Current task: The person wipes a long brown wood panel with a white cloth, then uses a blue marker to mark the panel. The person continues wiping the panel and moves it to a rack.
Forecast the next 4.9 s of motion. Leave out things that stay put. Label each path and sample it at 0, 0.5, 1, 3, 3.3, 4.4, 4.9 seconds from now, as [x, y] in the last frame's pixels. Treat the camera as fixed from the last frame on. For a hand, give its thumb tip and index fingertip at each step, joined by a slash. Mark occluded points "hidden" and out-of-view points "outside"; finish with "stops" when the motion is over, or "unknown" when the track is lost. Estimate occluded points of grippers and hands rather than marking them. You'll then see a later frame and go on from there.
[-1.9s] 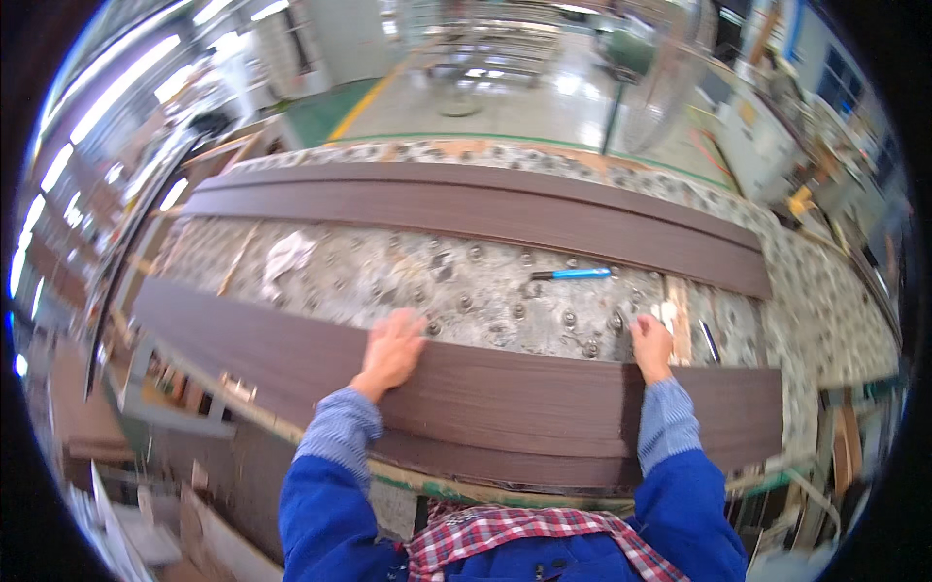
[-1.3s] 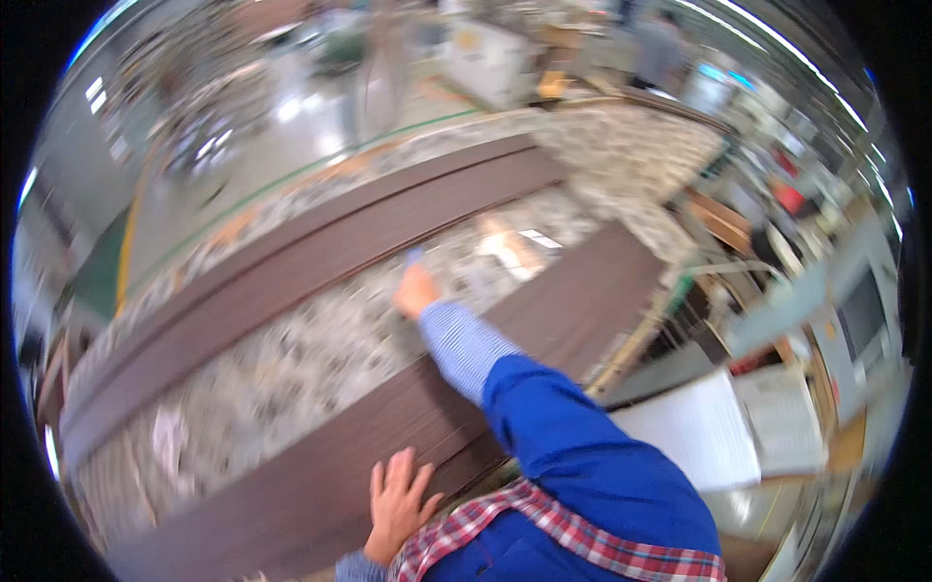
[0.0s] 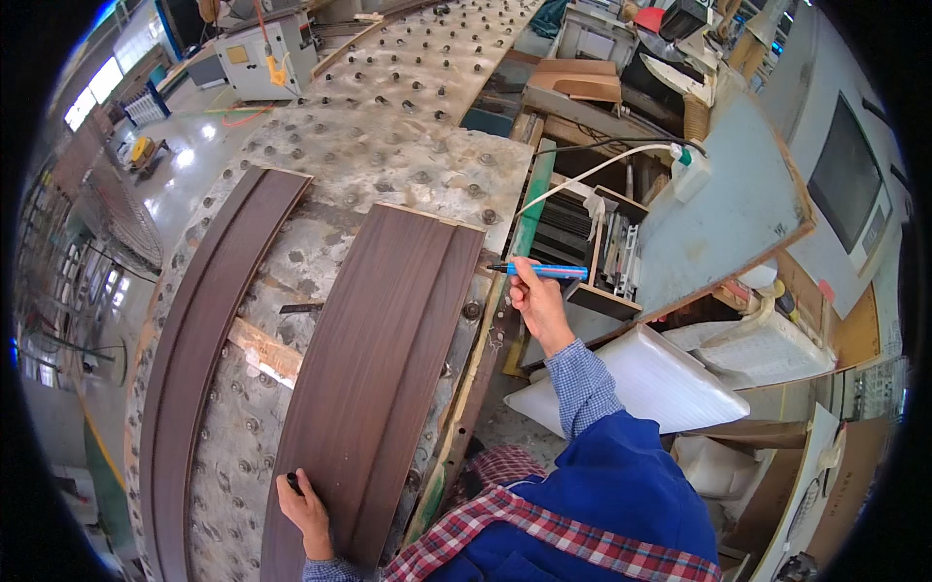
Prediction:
blue marker: [545, 271] [544, 248] [541, 246] [476, 435] [453, 507] outside outside
black marker cap: [293, 480] [301, 503] [300, 510] [293, 497] [292, 567] outside outside
left hand: [302, 471]/[301, 482] [301, 478]/[301, 492] [299, 481]/[300, 494] [290, 517]/[298, 527] outside outside outside
right hand: [520, 260]/[514, 262] [509, 245]/[513, 245] [508, 241]/[512, 243] [436, 433]/[439, 429] [413, 505]/[418, 497] outside outside

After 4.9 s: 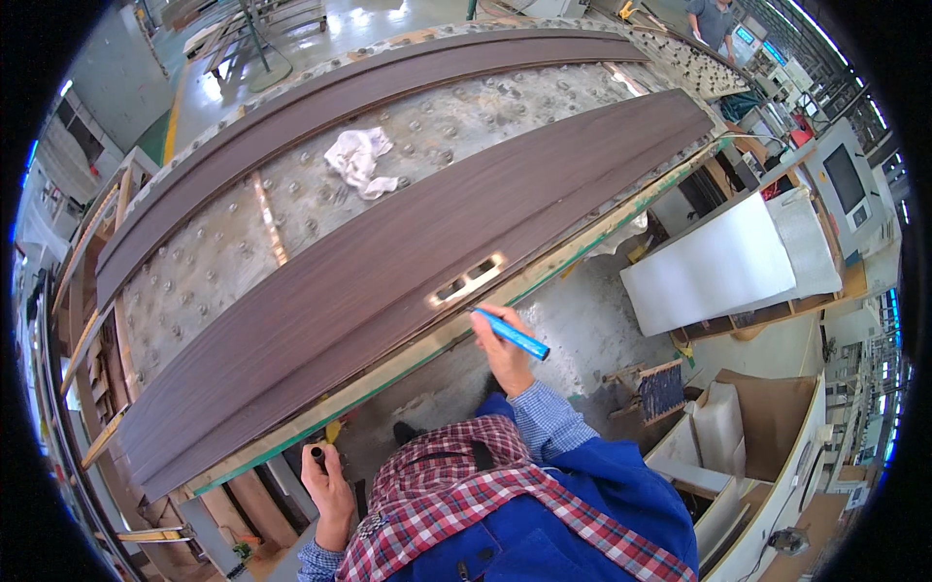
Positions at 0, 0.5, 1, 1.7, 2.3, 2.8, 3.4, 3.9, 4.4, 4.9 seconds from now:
blue marker: [513, 335] [488, 349] [484, 351] [338, 438] [225, 501] [175, 513] [114, 379] [114, 388] [114, 389] [132, 360]
black marker cap: [317, 455] [294, 481] [292, 466] [250, 504] [216, 549] [224, 573] [228, 564] [232, 564] [231, 565] [239, 561]
left hand: [328, 448]/[332, 456] [300, 471]/[305, 479] [300, 458]/[302, 466] [255, 498]/[258, 502] [217, 544]/[222, 547] [223, 568]/[230, 572] [226, 559]/[233, 564] [230, 558]/[237, 564] [229, 559]/[236, 564] [236, 554]/[246, 560]
right hand: [477, 319]/[482, 308] [455, 329]/[463, 317] [450, 333]/[457, 323] [310, 424]/[314, 411] [210, 486]/[207, 477] [167, 509]/[163, 500] [115, 400]/[124, 397] [116, 408]/[126, 404] [119, 410]/[126, 401] [139, 384]/[147, 372]

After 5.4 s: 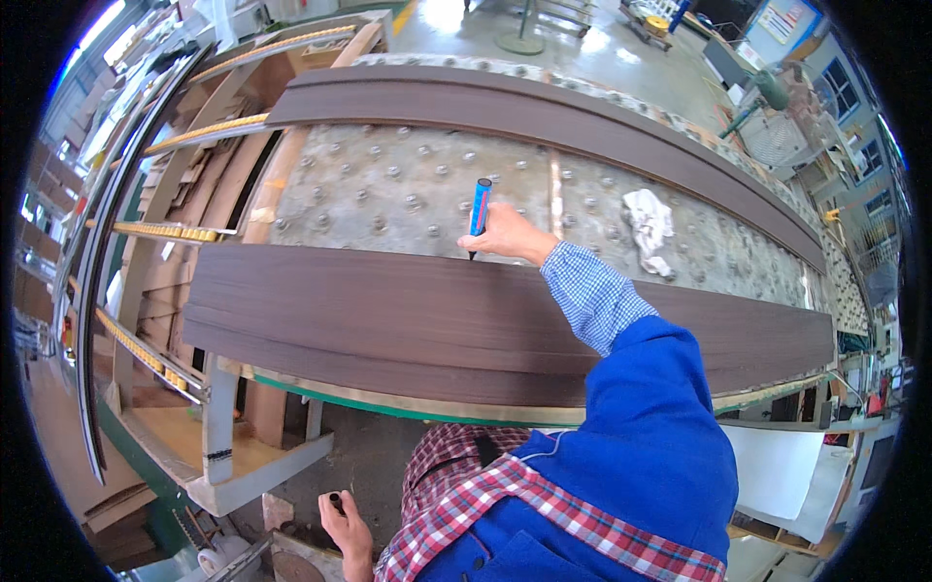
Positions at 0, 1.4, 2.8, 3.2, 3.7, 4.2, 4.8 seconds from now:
blue marker: [479, 212] [791, 283] [854, 322] [855, 340] [845, 384] [798, 436] [734, 260]
black marker cap: [336, 502] [677, 461] [826, 351] [832, 359] [814, 403] [773, 459] [721, 276]
left hand: [344, 494]/[345, 503] [683, 455]/[675, 461] [822, 355]/[818, 355] [825, 363]/[821, 366] [801, 407]/[796, 404] [755, 447]/[753, 450] [665, 388]/[641, 379]
right hand: [464, 246]/[488, 239] [768, 293]/[770, 291] [838, 325]/[837, 323] [839, 353]/[837, 348] [823, 398]/[822, 395] [777, 454]/[773, 451] [709, 244]/[706, 262]

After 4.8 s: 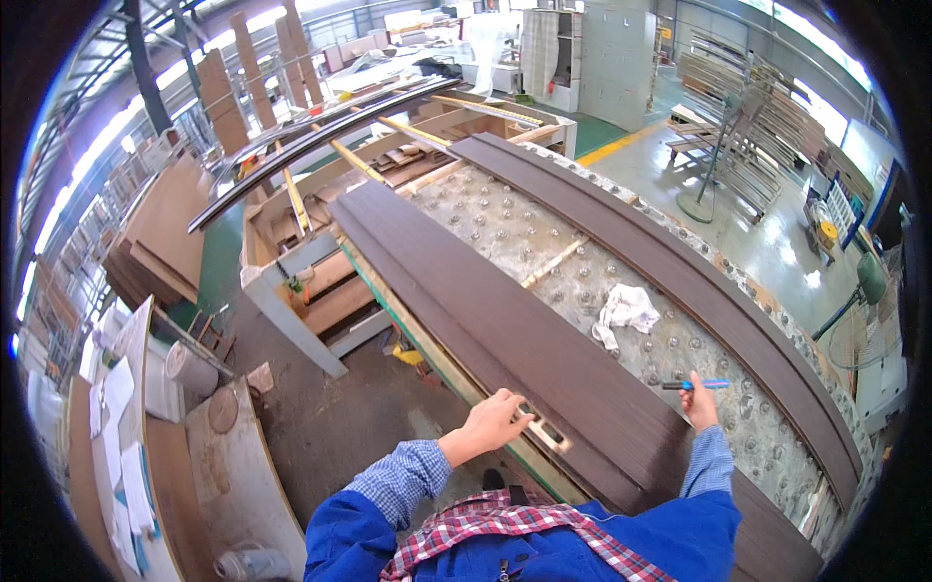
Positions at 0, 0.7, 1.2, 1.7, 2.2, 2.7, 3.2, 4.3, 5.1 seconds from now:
long brown wood panel with hinge cutout: [553, 375] [557, 397] [530, 397] [493, 393] [433, 358] [395, 286] [404, 238] [394, 182] hidden
left hand: [532, 417]/[522, 397] [553, 302]/[537, 295] [528, 297]/[502, 297] [460, 273]/[440, 277] [323, 218]/[309, 226] [285, 193]/[275, 204] [274, 201]/[264, 213] [295, 149]/[291, 156] [364, 275]/[368, 274]
right hand: [692, 371]/[683, 390] [622, 501]/[592, 501] [603, 494]/[612, 483] [577, 497]/[582, 490] [489, 403]/[506, 391] [431, 227]/[439, 231] [389, 182]/[397, 187] [392, 164]/[400, 165] [363, 316]/[368, 310]

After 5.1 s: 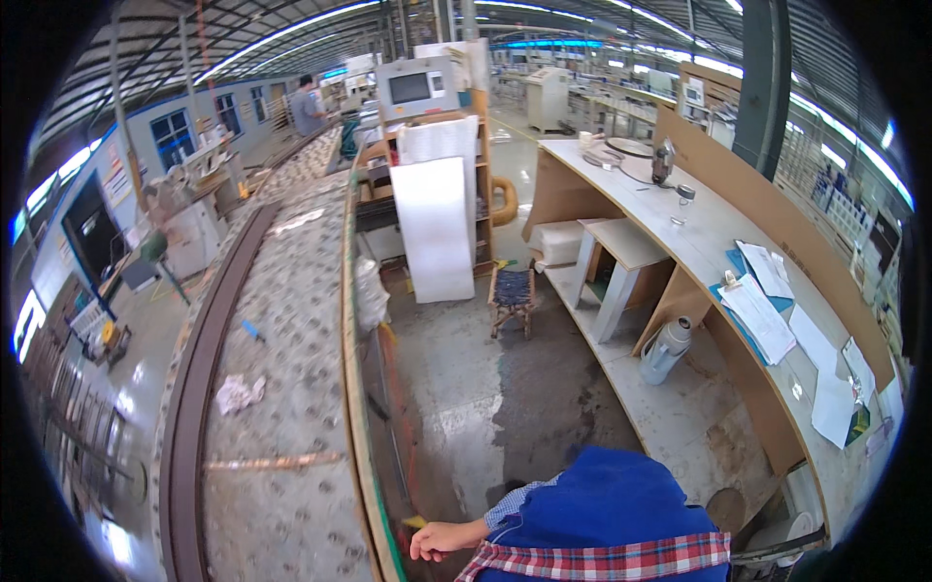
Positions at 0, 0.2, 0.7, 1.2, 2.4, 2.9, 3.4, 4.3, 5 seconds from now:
long brown wood panel with ridge: [197, 371] [197, 371] [197, 371] [197, 371] [223, 342] [224, 347] [250, 348] [338, 346] [333, 329]
blue marker: [250, 330] [250, 330] [250, 330] [250, 330] [292, 246] [288, 245] [286, 236] [322, 238] [276, 251]
black marker cap: [260, 337] [260, 337] [260, 337] [260, 337] [282, 249] [278, 246] [280, 230] [314, 226] [261, 248]
white cloth: [239, 393] [239, 393] [239, 393] [233, 397] [194, 327] [194, 333] [214, 320] [284, 294] [261, 250]
thin silver scraper blade: hidden hidden hidden hidden [281, 239] [284, 247] [280, 238] [314, 234] [262, 251]
left hand: outside [402, 537]/[400, 535] [320, 434]/[307, 440] [247, 409]/[226, 418] [200, 339]/[188, 346] [198, 348]/[187, 352] [221, 335]/[209, 340] [302, 311]/[286, 314] [257, 262]/[254, 272]
right hand: [422, 552]/[415, 559] [446, 471]/[438, 478] [469, 369]/[468, 374] [340, 296]/[341, 300] [296, 248]/[293, 244] [292, 249]/[294, 246] [281, 242]/[284, 245] [315, 238]/[315, 242] [267, 251]/[269, 254]

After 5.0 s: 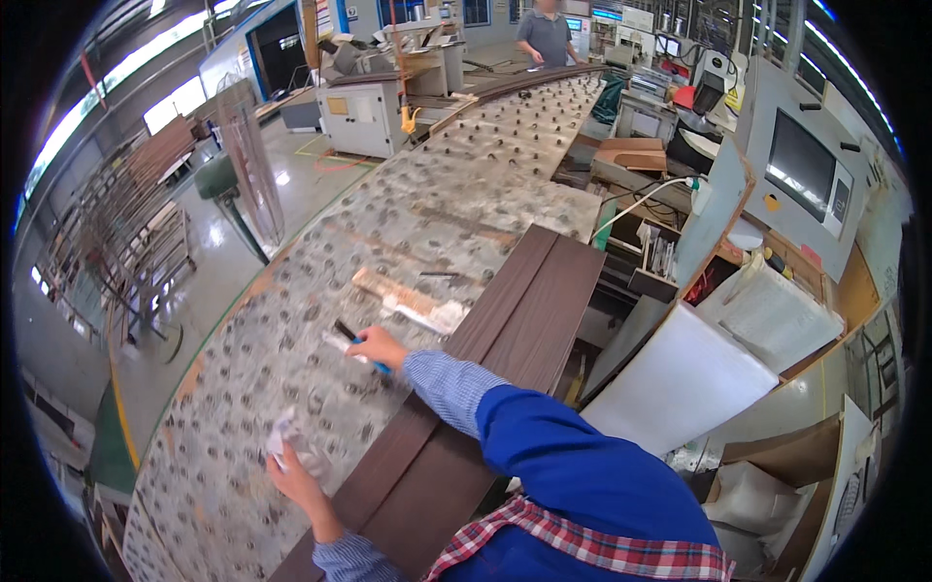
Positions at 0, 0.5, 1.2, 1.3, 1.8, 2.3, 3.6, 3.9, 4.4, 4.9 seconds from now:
long brown wood panel with ridge: [415, 480] [415, 480] [416, 434] [424, 423] [453, 390] stops
blue marker: [370, 354] [389, 329] stops
black marker cap: [345, 329] [372, 309] stops
white cloth: [291, 441] [405, 434] [381, 411] [381, 391] [415, 362] hidden [413, 364] [414, 362] [415, 362] [325, 493]
thin silver scraper blade: [341, 345] [380, 246] [588, 308] [596, 299] [585, 245] [550, 313] [547, 304] [588, 238] [516, 377] [555, 297]
left hand: [284, 444]/[280, 444] [417, 450]/[396, 439] [386, 431]/[370, 416] [387, 410]/[370, 395] [433, 380]/[416, 362] unknown
right hand: [348, 352]/[355, 350] [390, 265]/[387, 262] [585, 312]/[581, 309] [590, 300]/[587, 297] [587, 256]/[586, 252] [557, 334]/[550, 321] [556, 321]/[546, 312] [589, 238]/[588, 234] [527, 396]/[515, 388] [562, 301]/[561, 293]

